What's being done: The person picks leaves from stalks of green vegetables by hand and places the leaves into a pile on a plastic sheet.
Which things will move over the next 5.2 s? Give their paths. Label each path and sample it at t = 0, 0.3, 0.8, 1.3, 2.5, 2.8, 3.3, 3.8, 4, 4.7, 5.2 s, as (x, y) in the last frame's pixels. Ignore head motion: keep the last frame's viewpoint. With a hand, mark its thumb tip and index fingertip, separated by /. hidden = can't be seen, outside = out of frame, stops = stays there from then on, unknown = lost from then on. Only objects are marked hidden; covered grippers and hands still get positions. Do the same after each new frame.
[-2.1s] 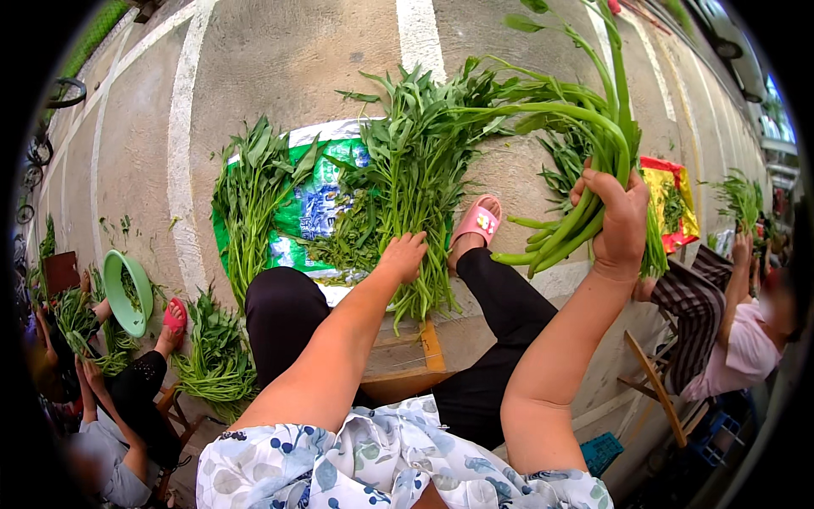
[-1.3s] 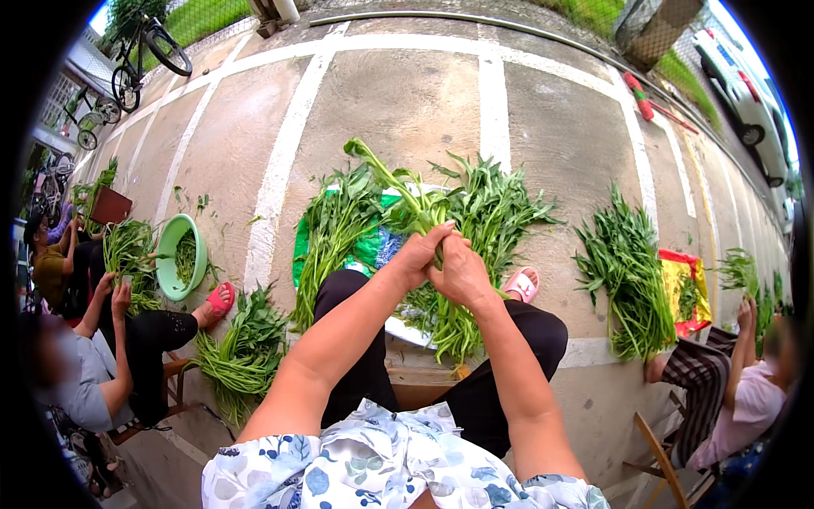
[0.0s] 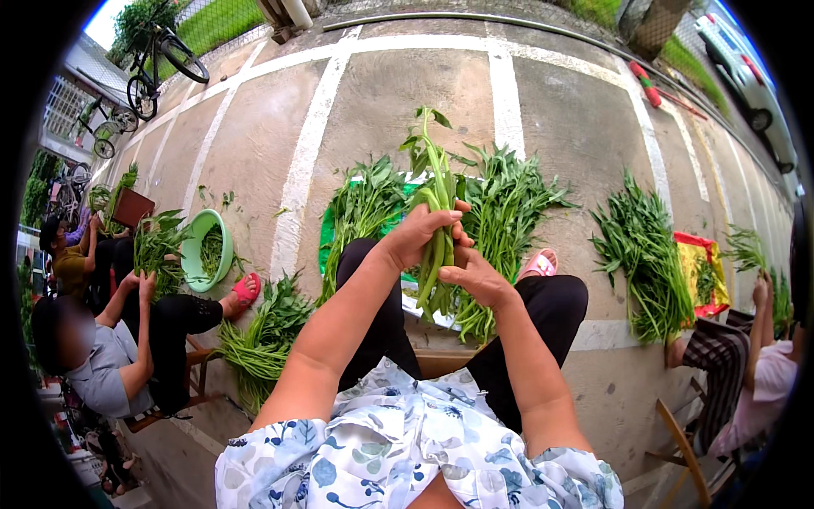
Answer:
bunch of green water spinach stalks: (440, 204) (415, 179) (363, 192) (381, 209) (368, 232) (380, 249) (384, 264) (389, 285) (390, 285) (388, 270) (389, 266)
left hand: (458, 215)/(468, 207) (431, 210)/(435, 196) (351, 214)/(343, 189) (365, 224)/(359, 206) (351, 238)/(353, 214) (360, 250)/(366, 231) (365, 261)/(370, 249) (364, 279)/(374, 267) (368, 278)/(376, 267) (364, 273)/(368, 262) (366, 274)/(369, 261)
right hand: (440, 270)/(431, 254) (458, 230)/(450, 224) (446, 238)/(444, 231) (445, 264)/(448, 251) (454, 279)/(445, 267) (461, 253)/(449, 249) (470, 252)/(463, 245) (453, 248)/(463, 263) (451, 255)/(451, 261) (484, 248)/(482, 257) (492, 263)/(489, 275)

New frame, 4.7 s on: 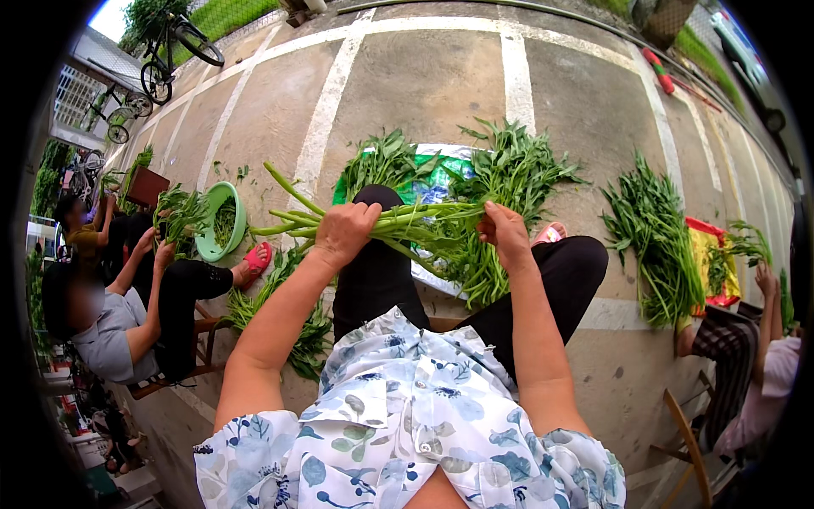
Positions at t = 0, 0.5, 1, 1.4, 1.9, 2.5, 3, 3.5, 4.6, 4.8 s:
bunch of green water spinach stalks: (392, 223) (393, 220) (389, 219) (392, 220) (381, 224) (375, 224) (379, 230) (378, 229) (388, 237) (391, 236)
right hand: (487, 204)/(485, 213) (495, 220)/(492, 232) (493, 232)/(491, 231) (515, 218)/(511, 229) (490, 237)/(496, 224) (446, 256)/(445, 245) (458, 242)/(456, 241) (456, 249)/(449, 230) (445, 212)/(453, 202) (427, 214)/(430, 206)

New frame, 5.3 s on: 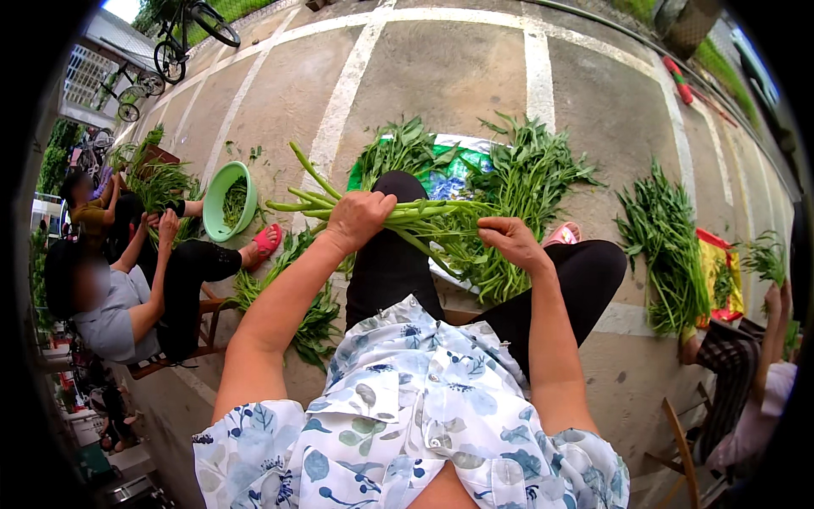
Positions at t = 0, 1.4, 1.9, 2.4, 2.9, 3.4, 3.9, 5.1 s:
bunch of green water spinach stalks: (401, 214) (389, 225) (380, 227) (383, 224) (382, 226) (374, 228) (376, 227) (362, 238)
left hand: (384, 209)/(385, 208) (371, 228)/(372, 214) (359, 234)/(357, 216) (359, 234)/(356, 216) (359, 235)/(358, 219) (353, 236)/(350, 220) (354, 236)/(352, 220) (336, 246)/(335, 230)
right hand: (481, 231)/(475, 226) (437, 235)/(434, 220) (449, 232)/(448, 237) (461, 235)/(457, 237) (433, 234)/(430, 222) (443, 249)/(443, 250) (447, 244)/(446, 253) (451, 246)/(447, 250)

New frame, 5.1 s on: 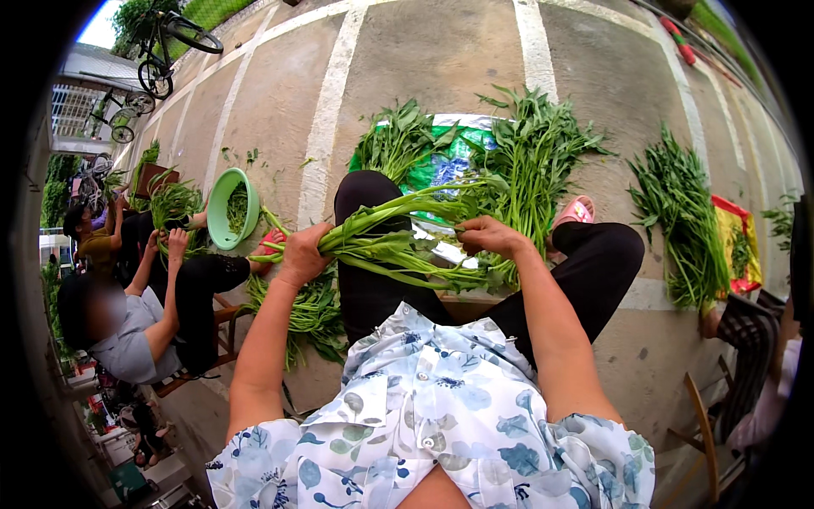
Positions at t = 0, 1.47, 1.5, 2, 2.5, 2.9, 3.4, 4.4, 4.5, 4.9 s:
bunch of green water spinach stalks: (362, 237) (367, 232) (367, 231) (371, 230) (368, 222) (368, 162) (367, 207) (375, 210) stops
left hand: (337, 248)/(333, 232) (350, 245)/(342, 230) (350, 245)/(342, 229) (354, 242)/(347, 228) (351, 245)/(353, 222) (346, 206)/(371, 212) (352, 244)/(359, 252) (356, 259)/(357, 259) stops
right hand: (459, 235)/(454, 239) (423, 234)/(416, 219) (422, 236)/(415, 220) (432, 233)/(424, 223) (503, 175)/(504, 167) (559, 164)/(565, 156) (463, 204)/(464, 195) (420, 184)/(426, 168) (423, 184)/(428, 174) (466, 188)/(461, 175)

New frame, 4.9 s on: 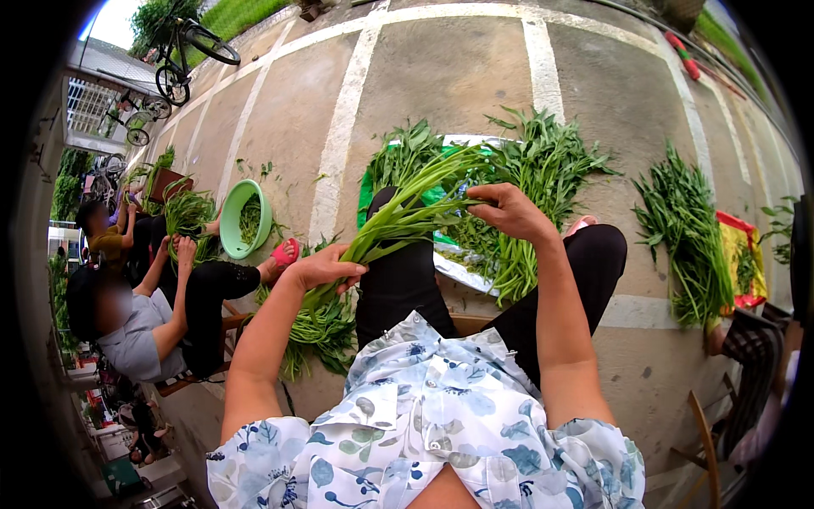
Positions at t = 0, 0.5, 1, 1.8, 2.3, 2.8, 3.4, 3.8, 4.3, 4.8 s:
right hand: (470, 207)/(466, 195) (494, 208)/(481, 199) (487, 209)/(477, 202) (519, 193)/(511, 194) (477, 226)/(477, 209) (463, 226)/(459, 214) (503, 216)/(494, 205) (501, 198)/(495, 192) (514, 208)/(510, 200) (449, 252)/(453, 241)

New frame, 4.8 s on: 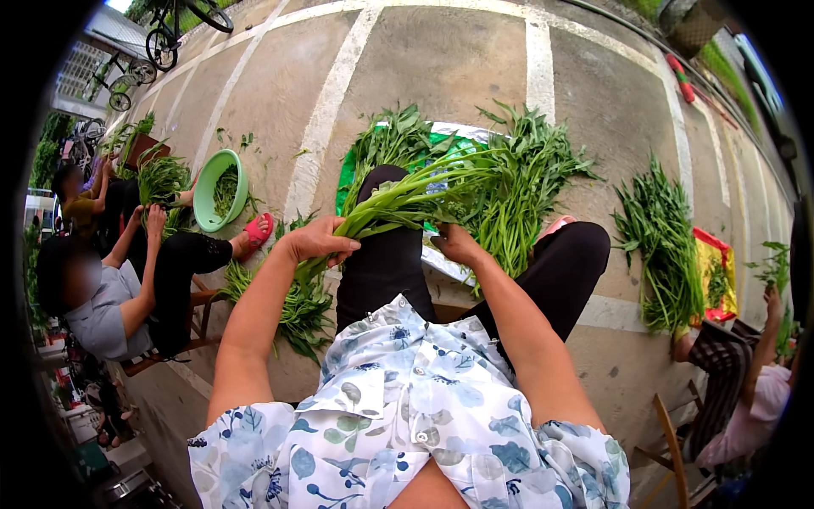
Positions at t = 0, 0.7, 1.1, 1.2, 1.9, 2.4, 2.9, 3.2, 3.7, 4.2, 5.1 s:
bunch of green water spinach stalks: (380, 211) (375, 210) (376, 208) (376, 208) (375, 200) (378, 130) (393, 184) (379, 227) (370, 235) (372, 233) (377, 231)
left hand: (357, 247)/(351, 245) (352, 247)/(348, 245) (352, 246)/(348, 244) (353, 245)/(348, 245) (355, 230)/(351, 225) (350, 141)/(346, 125) (368, 190)/(364, 172) (359, 229)/(356, 214) (353, 237)/(348, 225) (355, 237)/(350, 227) (358, 237)/(355, 222)
right hand: (432, 238)/(436, 227) (456, 232)/(462, 241) (480, 225)/(474, 221) (483, 223)/(477, 218) (499, 207)/(499, 199) (456, 237)/(457, 226) (487, 198)/(483, 176) (431, 259)/(432, 217) (429, 251)/(424, 237) (437, 243)/(431, 234) (455, 218)/(456, 217)

